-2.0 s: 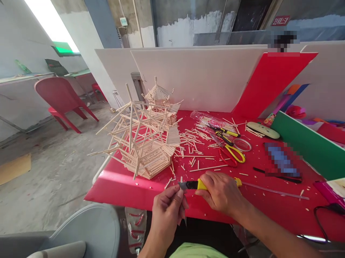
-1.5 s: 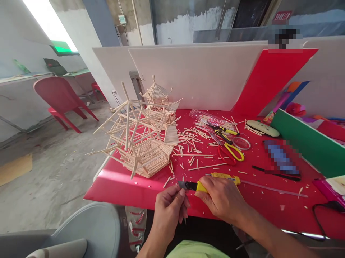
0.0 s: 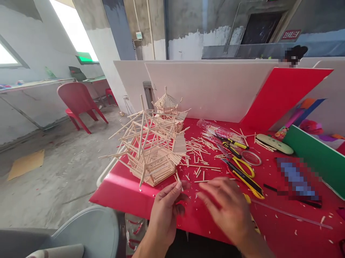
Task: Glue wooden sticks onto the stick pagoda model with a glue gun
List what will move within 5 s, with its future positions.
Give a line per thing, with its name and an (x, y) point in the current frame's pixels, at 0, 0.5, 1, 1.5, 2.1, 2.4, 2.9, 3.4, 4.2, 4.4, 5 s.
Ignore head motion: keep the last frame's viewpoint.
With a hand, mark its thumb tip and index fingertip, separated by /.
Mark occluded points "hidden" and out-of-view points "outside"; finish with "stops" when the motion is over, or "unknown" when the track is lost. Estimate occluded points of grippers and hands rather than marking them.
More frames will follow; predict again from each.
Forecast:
short wooden stick: (178, 180) (176, 177) (174, 170) (173, 166) stops
left hand: (183, 184)/(186, 185) (177, 181)/(181, 180) (168, 165)/(168, 173) (171, 160)/(168, 170) (172, 160)/(168, 169) (172, 160)/(168, 169) (172, 159)/(169, 169) (172, 159)/(169, 169) (173, 161)/(168, 163) stops
right hand: (205, 188)/(204, 181) (185, 189)/(181, 185) (180, 175)/(177, 170) (179, 171)/(176, 168) (178, 169)/(178, 169) (178, 169)/(178, 168) (178, 169)/(178, 168) (178, 170)/(177, 169) (188, 176)/(185, 175) (184, 174)/(181, 172) (179, 169)/(176, 169)

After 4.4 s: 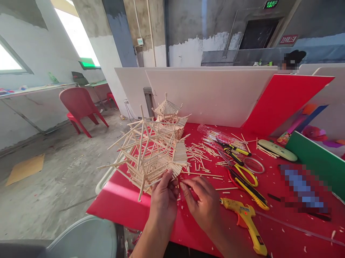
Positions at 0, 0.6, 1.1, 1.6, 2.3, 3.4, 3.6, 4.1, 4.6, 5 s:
yellow and black utility knife: (250, 188) (250, 188) (250, 188) (250, 188) (250, 188) (250, 188) (250, 188) (250, 188) (246, 178) (242, 180)
short wooden stick: (176, 178) (174, 176) (174, 176) (174, 175) (174, 175) (174, 176) (174, 176) (179, 188) (189, 191) (193, 186)
left hand: (173, 171)/(169, 173) (173, 170)/(169, 175) (173, 171)/(168, 175) (173, 171)/(169, 174) (173, 170)/(169, 171) (174, 173)/(168, 175) (174, 175)/(170, 176) (180, 193)/(179, 192) (193, 195)/(191, 196) (197, 189)/(194, 193)
right hand: (185, 185)/(182, 183) (180, 179)/(177, 179) (180, 180)/(177, 179) (180, 180)/(177, 180) (180, 180)/(177, 180) (180, 180)/(177, 179) (180, 181)/(177, 180) (185, 204)/(181, 201) (240, 177)/(244, 175) (237, 180)/(239, 179)

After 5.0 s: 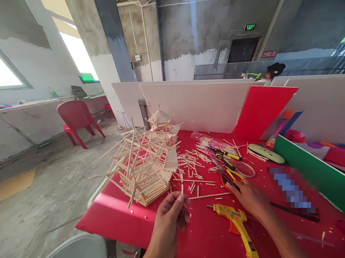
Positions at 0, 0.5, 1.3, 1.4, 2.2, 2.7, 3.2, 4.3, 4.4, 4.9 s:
yellow and black utility knife: (235, 186) (229, 168) (216, 173) (215, 174) (210, 170) (206, 156) (206, 158) stops
short wooden stick: (182, 191) (195, 165) (199, 169) (199, 168) (194, 164) (188, 156) (189, 159) stops
left hand: (185, 195)/(184, 200) (199, 166)/(196, 172) (199, 169)/(201, 175) (200, 169)/(201, 176) (197, 166)/(198, 173) (191, 156)/(189, 159) (192, 159)/(189, 162) (192, 161)/(190, 164) stops
right hand: (230, 185)/(233, 184) (224, 171)/(227, 165) (219, 184)/(214, 169) (218, 185)/(213, 171) (211, 177)/(207, 168) (203, 160)/(198, 155) (203, 162)/(199, 156) (201, 164)/(197, 158) stops

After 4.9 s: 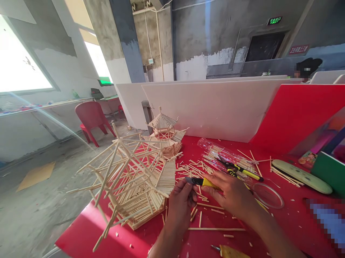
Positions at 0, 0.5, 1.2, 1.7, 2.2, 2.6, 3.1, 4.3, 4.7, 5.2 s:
yellow and black utility knife: (211, 184) (210, 185) (210, 185) (210, 185) (210, 185) (210, 185) (213, 187) (200, 252) (197, 250) (195, 251)
short wooden stick: (190, 178) (190, 179) (191, 179) (191, 179) (191, 179) (192, 179) (194, 183) (162, 240) stops
left hand: (194, 182)/(193, 185) (194, 182)/(192, 184) (194, 183)/(192, 184) (194, 183)/(194, 185) (193, 183)/(194, 186) (194, 183)/(193, 185) (198, 188)/(195, 188) outside/(171, 240) (160, 254)/(169, 237) (163, 254)/(170, 234)
right hand: (205, 187)/(201, 176) (205, 187)/(200, 176) (205, 188)/(199, 177) (205, 188)/(199, 177) (205, 188)/(199, 177) (206, 187)/(200, 177) (209, 191)/(202, 179) (193, 257)/(183, 224) (188, 257)/(181, 224) outside/(179, 225)

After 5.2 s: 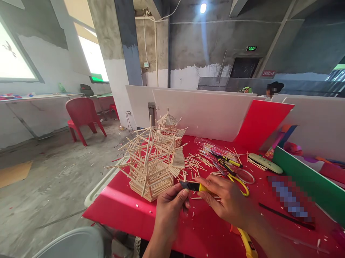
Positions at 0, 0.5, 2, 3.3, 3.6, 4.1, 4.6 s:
yellow and black utility knife: (206, 189) (205, 188) (205, 190) (206, 190) (204, 192) (249, 161) (217, 180)
short wooden stick: (186, 186) (184, 184) (183, 185) (181, 185) (182, 186) (181, 202) (186, 201)
left hand: (189, 190)/(188, 186) (188, 191)/(189, 189) (188, 189)/(187, 192) (184, 189)/(186, 191) (185, 191)/(187, 197) (184, 201)/(185, 205) (190, 207)/(190, 210)
right hand: (201, 193)/(194, 180) (201, 193)/(193, 180) (200, 194)/(193, 180) (202, 194)/(195, 179) (201, 196)/(194, 180) (231, 169)/(231, 156) (216, 181)/(215, 168)

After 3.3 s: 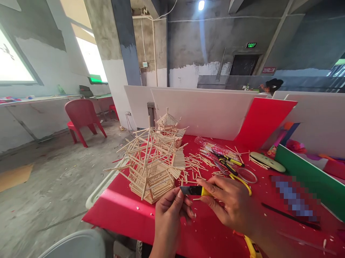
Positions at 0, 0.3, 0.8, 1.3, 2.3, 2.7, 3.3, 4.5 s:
yellow and black utility knife: (208, 192) (206, 194) (251, 161) (219, 181) (246, 197) stops
short wooden stick: (182, 188) (183, 189) (182, 206) (187, 204) (176, 186) (174, 181) stops
left hand: (185, 192)/(187, 194) (186, 194)/(188, 200) (185, 205)/(187, 208) (191, 211)/(192, 214) (178, 192)/(177, 192) (170, 184)/(170, 185) (172, 174)/(170, 186) (171, 172)/(170, 184)
right hand: (203, 196)/(196, 181) (202, 199)/(195, 182) (233, 170)/(233, 156) (218, 182)/(216, 169) (185, 198)/(179, 193) (182, 189)/(179, 186) (178, 183)/(177, 182) (178, 181)/(177, 183)

